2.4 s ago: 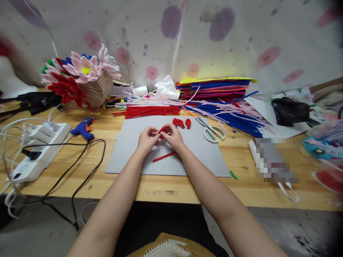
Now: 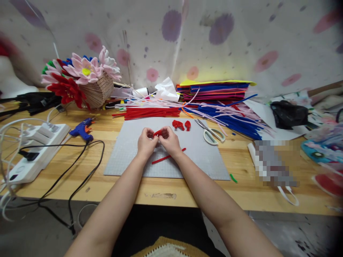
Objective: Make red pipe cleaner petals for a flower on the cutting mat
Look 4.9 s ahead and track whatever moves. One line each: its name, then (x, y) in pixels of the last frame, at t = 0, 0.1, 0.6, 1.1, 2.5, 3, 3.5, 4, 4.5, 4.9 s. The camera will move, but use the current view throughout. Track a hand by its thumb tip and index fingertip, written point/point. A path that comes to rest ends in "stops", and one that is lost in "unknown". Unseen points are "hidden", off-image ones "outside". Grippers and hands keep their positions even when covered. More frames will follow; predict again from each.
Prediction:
red pipe cleaner petal: (159, 133) (159, 133) (160, 134) (158, 134) (152, 135) (150, 132) (151, 134) (152, 134) (155, 134) (155, 133)
left hand: (131, 135)/(129, 132) (132, 136)/(130, 132) (134, 135)/(133, 135) (134, 133)/(134, 133) (134, 129)/(131, 135) (132, 128)/(131, 129) (133, 130)/(130, 133) (136, 130)/(133, 134) (124, 122)/(126, 124) (129, 127)/(129, 125)
right hand: (136, 135)/(136, 131) (136, 135)/(136, 131) (137, 136)/(136, 131) (136, 134)/(137, 130) (132, 135)/(132, 140) (131, 133)/(133, 139) (130, 136)/(130, 141) (132, 134)/(131, 139) (137, 130)/(135, 137) (135, 132)/(135, 139)

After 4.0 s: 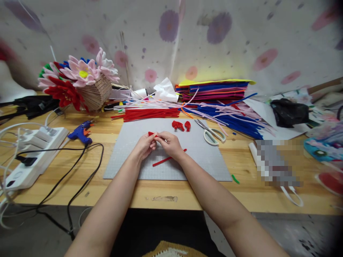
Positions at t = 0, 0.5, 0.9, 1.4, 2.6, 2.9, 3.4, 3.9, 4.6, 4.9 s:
red pipe cleaner petal: (152, 135) (155, 135) (155, 134) (152, 135) (158, 132) (155, 137) (160, 139) stops
left hand: (135, 131)/(133, 135) (123, 123)/(126, 125) (128, 128)/(128, 126) (130, 131)/(129, 131) (128, 128)/(131, 126) (130, 130)/(129, 132) (134, 135)/(130, 141) (134, 132)/(130, 138) stops
right hand: (131, 136)/(131, 140) (137, 132)/(135, 139) (135, 134)/(135, 141) (127, 142)/(128, 145) (133, 134)/(132, 143) (130, 139)/(128, 143) (132, 139)/(133, 141) (132, 135)/(131, 137) stops

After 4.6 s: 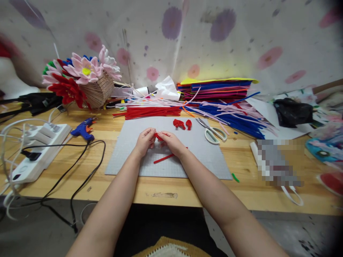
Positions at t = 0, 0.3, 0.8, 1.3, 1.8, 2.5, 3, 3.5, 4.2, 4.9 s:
red pipe cleaner petal: (158, 136) (159, 137) (158, 138) (151, 134) (151, 134) (152, 132) (151, 131) (156, 127) (159, 125) (166, 132)
left hand: (131, 127)/(131, 134) (133, 129)/(130, 135) (132, 130)/(129, 135) (132, 129)/(128, 135) (132, 127)/(134, 129) (131, 126)/(135, 131) (130, 125)/(133, 128) (129, 125)/(132, 128) (133, 130)/(135, 129) (140, 136)/(141, 137)
right hand: (133, 131)/(131, 136) (133, 131)/(133, 137) (132, 131)/(130, 137) (128, 140)/(126, 141) (129, 138)/(132, 145) (130, 135)/(129, 138) (132, 134)/(130, 137) (136, 133)/(133, 132) (143, 124)/(144, 125) (140, 128)/(142, 126)

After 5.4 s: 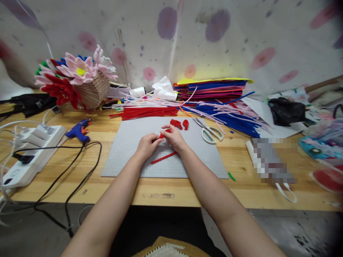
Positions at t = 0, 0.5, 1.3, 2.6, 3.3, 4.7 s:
red pipe cleaner petal: (165, 133) (161, 130) (162, 120) (166, 127) (162, 133) (161, 133)
left hand: (139, 138)/(137, 141) (136, 135)/(135, 137) (137, 123)/(137, 124) (138, 129)/(140, 127) (135, 128)/(133, 129) (132, 133)/(132, 126)
right hand: (135, 129)/(138, 127) (139, 123)/(139, 127) (162, 116)/(153, 123) (145, 120)/(144, 126) (140, 125)/(142, 131) (139, 126)/(140, 125)

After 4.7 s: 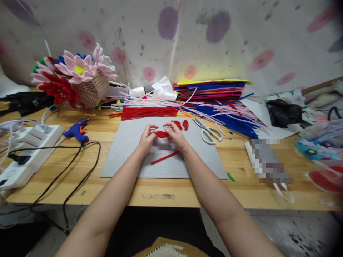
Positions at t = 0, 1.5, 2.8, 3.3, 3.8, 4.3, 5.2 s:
red pipe cleaner petal: (161, 134) (159, 125) (180, 123) (180, 123) (180, 123) (180, 123) hidden
long red pipe cleaners: hidden hidden (148, 124) (146, 109) (144, 114) (145, 122) (145, 126)
left hand: (132, 134)/(132, 127) (135, 125)/(134, 123) (121, 122)/(121, 122) (117, 107)/(116, 103) (121, 114)/(122, 113) (118, 119)/(120, 119) (109, 117)/(107, 117)
right hand: (140, 126)/(140, 125) (161, 116)/(161, 119) (148, 128)/(145, 125) (145, 130)/(142, 129) (146, 128)/(143, 126) (139, 116)/(135, 115) (143, 119)/(138, 116)

